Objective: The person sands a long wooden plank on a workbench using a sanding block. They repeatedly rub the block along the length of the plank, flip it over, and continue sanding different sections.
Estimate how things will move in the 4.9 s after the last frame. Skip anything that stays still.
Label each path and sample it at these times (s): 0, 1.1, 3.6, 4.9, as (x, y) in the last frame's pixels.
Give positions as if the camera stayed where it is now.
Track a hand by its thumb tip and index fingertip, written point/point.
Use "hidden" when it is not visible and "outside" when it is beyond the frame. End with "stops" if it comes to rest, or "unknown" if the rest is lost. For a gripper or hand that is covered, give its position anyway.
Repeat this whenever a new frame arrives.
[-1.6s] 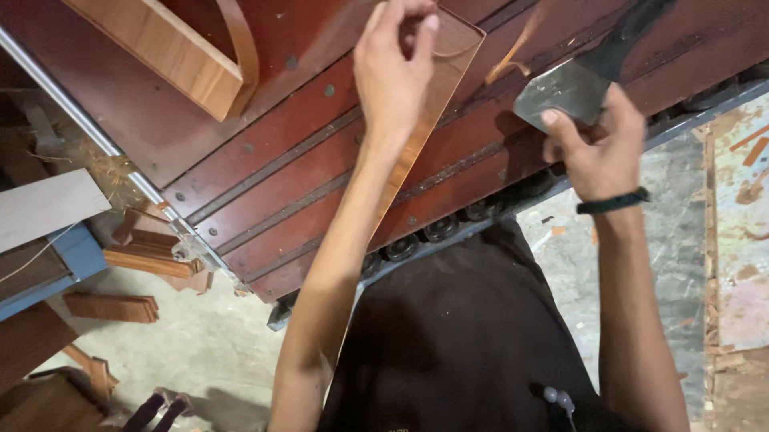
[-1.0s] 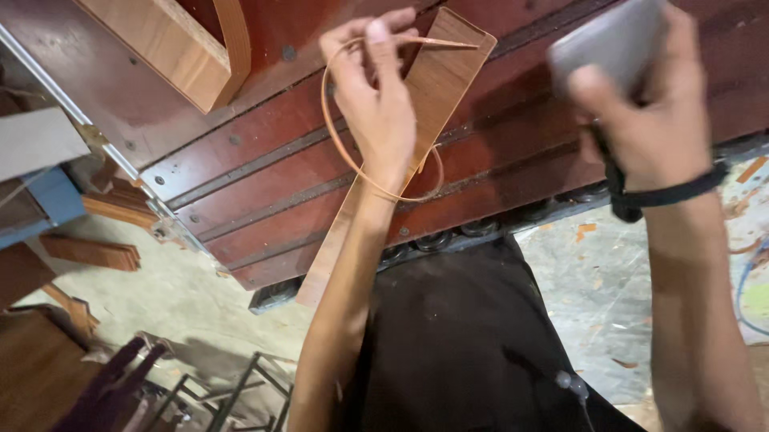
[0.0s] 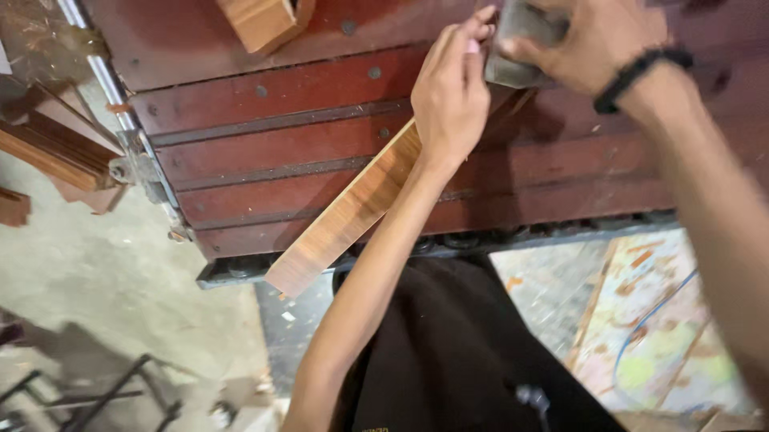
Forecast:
metal scraper with black handle: (526, 42) (609, 116) hidden (359, 235)
wood-grain plank: (384, 180) (400, 148) (369, 200) hidden
left hand: (467, 38)/(478, 15) (418, 224)/(436, 169) (360, 169)/(359, 166) unknown
right hand: (505, 46)/(541, 2) (617, 124)/(676, 121) unknown

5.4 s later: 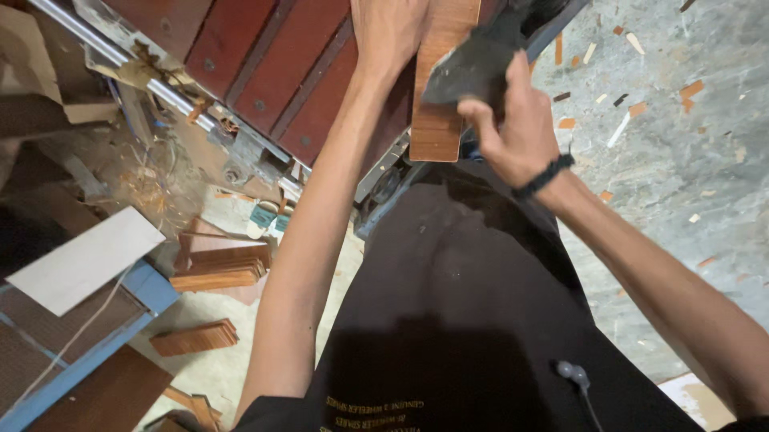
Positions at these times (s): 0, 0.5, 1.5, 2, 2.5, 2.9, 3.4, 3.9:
metal scraper with black handle: (487, 54) (506, 107) outside outside outside outside (580, 92) (591, 27)
wood-grain plank: hidden (444, 57) outside outside outside stops
right hand: (463, 100)/(488, 72) (477, 168)/(499, 143) (578, 11)/outside outside unknown

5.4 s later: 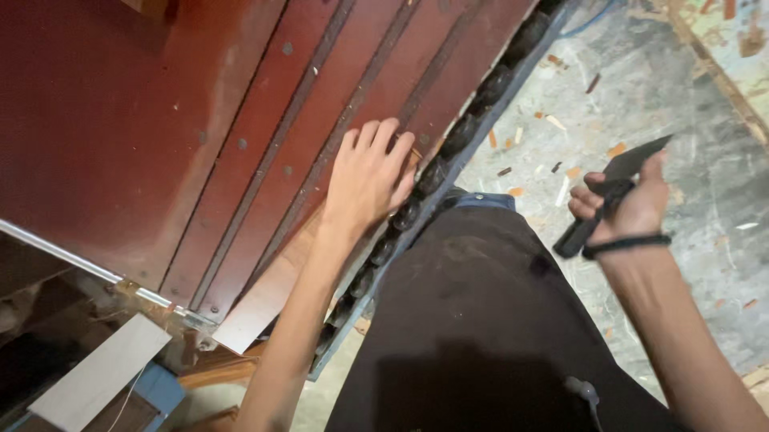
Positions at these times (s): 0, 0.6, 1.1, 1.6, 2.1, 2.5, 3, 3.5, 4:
metal scraper with black handle: (613, 190) (444, 188) (444, 169) (456, 128) (438, 133) (422, 114) (450, 77) (410, 89) (416, 82)
wood-grain plank with loose edge band: (306, 252) (327, 228) (306, 255) (303, 244) (305, 240) (305, 243) (309, 232) (316, 222) (330, 197)
left hand: (412, 169)/(406, 136) (284, 87)/(271, 62) (387, 133)/(389, 116) (379, 109)/(378, 101) (374, 117)/(372, 102) (371, 114)/(371, 99) (419, 125)/(372, 99) (269, 247)/(258, 250) (233, 308)/(232, 321)
right hand: (651, 156)/(592, 177) (440, 206)/(474, 147) (432, 181)/(450, 133) (432, 133)/(428, 95) (426, 131)/(418, 97) (418, 114)/(406, 82) (446, 99)/(437, 42) (415, 97)/(377, 68) (417, 84)/(389, 59)

